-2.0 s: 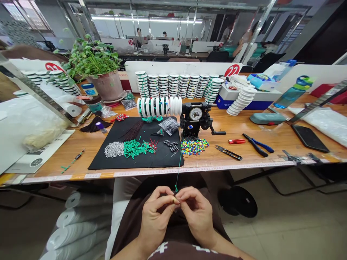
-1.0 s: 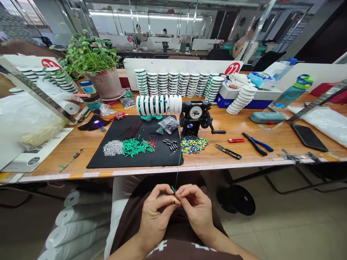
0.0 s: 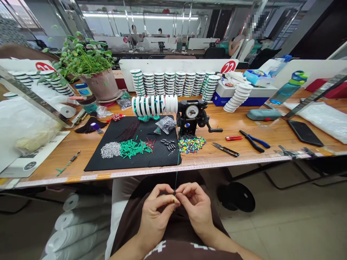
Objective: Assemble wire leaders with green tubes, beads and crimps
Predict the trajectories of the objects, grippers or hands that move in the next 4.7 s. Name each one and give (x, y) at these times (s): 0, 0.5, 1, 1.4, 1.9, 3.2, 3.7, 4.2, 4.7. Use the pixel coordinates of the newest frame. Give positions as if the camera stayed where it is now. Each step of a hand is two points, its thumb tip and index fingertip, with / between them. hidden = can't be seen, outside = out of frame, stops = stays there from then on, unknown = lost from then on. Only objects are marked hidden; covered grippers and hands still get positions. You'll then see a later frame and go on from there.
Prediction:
blue-handled pliers: (253, 140) (253, 140) (253, 140) (253, 140) (255, 135) (183, 205) (214, 180) (254, 146) (259, 143)
wire leader with green tubes: (175, 192) (175, 192) (175, 190) (174, 196) (171, 187) (170, 209) (175, 216) (173, 200) (176, 197)
needle tool with clear handle: hidden hidden hidden hidden (170, 201) (174, 213) (176, 227) (178, 214) hidden
left hand: (177, 201)/(180, 204) (178, 202)/(181, 207) (178, 204)/(181, 210) (176, 207)/(180, 214) (171, 195)/(172, 197) (171, 198)/(170, 202) (175, 208)/(175, 215) (170, 202)/(172, 210) (171, 207)/(183, 213)
right hand: (178, 193)/(183, 197) (179, 194)/(183, 198) (180, 196)/(185, 202) (179, 203)/(184, 209) (251, 140)/(255, 141) (187, 208)/(187, 222) (213, 186)/(211, 198) (247, 151)/(250, 157) (201, 179)/(199, 180)

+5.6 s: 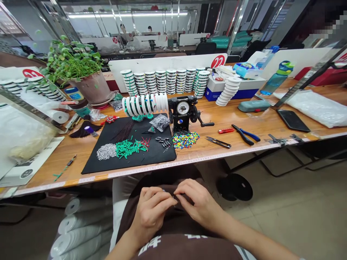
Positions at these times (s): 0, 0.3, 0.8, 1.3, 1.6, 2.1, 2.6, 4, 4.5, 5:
blue-handled pliers: (245, 134) (245, 134) (245, 134) (242, 131) (245, 129) (187, 210) (189, 211) (238, 129) (248, 133) (248, 133)
black thread snips: (219, 142) (219, 142) (219, 142) (219, 142) (219, 142) (219, 142) (219, 142) (219, 142) (209, 154) (179, 201)
wire leader with green tubes: (175, 196) (176, 200) (176, 202) (178, 190) (172, 191) (169, 182) (171, 182) (169, 188) (171, 197) (171, 198)
needle tool with clear handle: hidden hidden (162, 193) (174, 206) (175, 210) (172, 201) hidden hidden hidden hidden
left hand: (167, 200)/(177, 203) (168, 204)/(176, 208) (169, 210)/(177, 207) (169, 195)/(170, 199) (166, 195)/(167, 197) (165, 196)/(169, 202) (167, 199)/(171, 205) (167, 195)/(172, 196) (162, 199)/(168, 203) (164, 199)/(171, 202)
right hand: (179, 195)/(176, 199) (181, 195)/(179, 200) (177, 197)/(181, 207) (235, 136)/(238, 136) (241, 131)/(244, 139) (193, 216)/(189, 236) (192, 209)/(199, 218) (232, 132)/(235, 132) (210, 149)/(205, 153) (181, 198)/(184, 216)

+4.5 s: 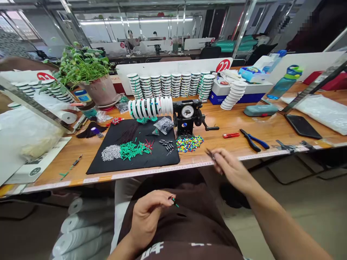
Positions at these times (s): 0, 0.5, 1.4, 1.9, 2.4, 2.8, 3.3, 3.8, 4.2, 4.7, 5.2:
black thread snips: (214, 159) (183, 206) (187, 206) (187, 207) (219, 155) (223, 146) stops
red lighter: (231, 135) (231, 135) (231, 135) (231, 135) (231, 135) (228, 133) (203, 177) (193, 196) (191, 198) (190, 197) (216, 159)
wire leader with green tubes: (175, 202) (175, 203) (180, 206) (180, 208) (180, 211) (185, 216) (186, 223) (188, 223) stops
needle tool with clear handle: hidden hidden hidden hidden (181, 205) (187, 211) (193, 224) stops
left hand: (166, 203)/(172, 208) (168, 203)/(175, 207) (175, 205)/(177, 210) (176, 204)/(177, 209) (172, 198)/(173, 200) (175, 198)/(176, 200) (182, 203)/(181, 203) (183, 203)/(182, 206) stops
right hand: (215, 154)/(210, 157) (185, 203)/(187, 222) (187, 198)/(187, 217) (187, 198)/(186, 217) (215, 156)/(214, 160) (233, 134)/(225, 132) (201, 181)/(197, 180) (193, 184)/(188, 204) (188, 188)/(187, 203) (188, 188)/(187, 203) unknown

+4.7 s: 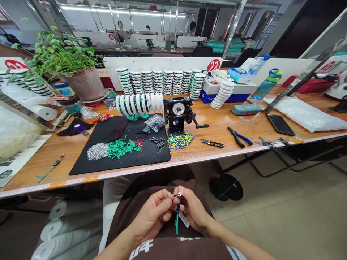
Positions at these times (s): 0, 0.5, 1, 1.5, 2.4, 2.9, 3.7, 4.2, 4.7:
red lighter: (180, 194) (206, 156) (223, 131) stops
wire leader with green tubes: (177, 218) (178, 218) (175, 200) (172, 186) (176, 177) (168, 192) (169, 199) (170, 201) (171, 202)
needle tool with clear handle: (183, 219) (183, 217) (171, 199) (168, 200) (148, 149) stops
left hand: (174, 200)/(173, 204) (174, 200)/(174, 202) (170, 192)/(171, 196) (170, 192)/(169, 191) (175, 178)/(175, 167) (172, 195)/(171, 186) (162, 199)/(164, 203) (163, 200)/(164, 206) (168, 203)/(170, 202)

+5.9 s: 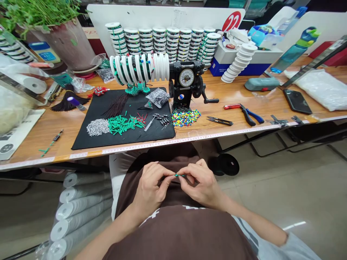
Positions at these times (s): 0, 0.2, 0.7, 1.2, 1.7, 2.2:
left hand: (173, 175)/(174, 178) (173, 175)/(174, 179) (177, 180)/(178, 180) (174, 178)/(175, 180) (173, 175)/(175, 177) (167, 178)/(172, 167)
right hand: (182, 175)/(179, 178) (183, 177)/(181, 179) (183, 181)/(182, 181) (184, 180)/(181, 180) (186, 176)/(183, 179) (172, 181)/(169, 184)

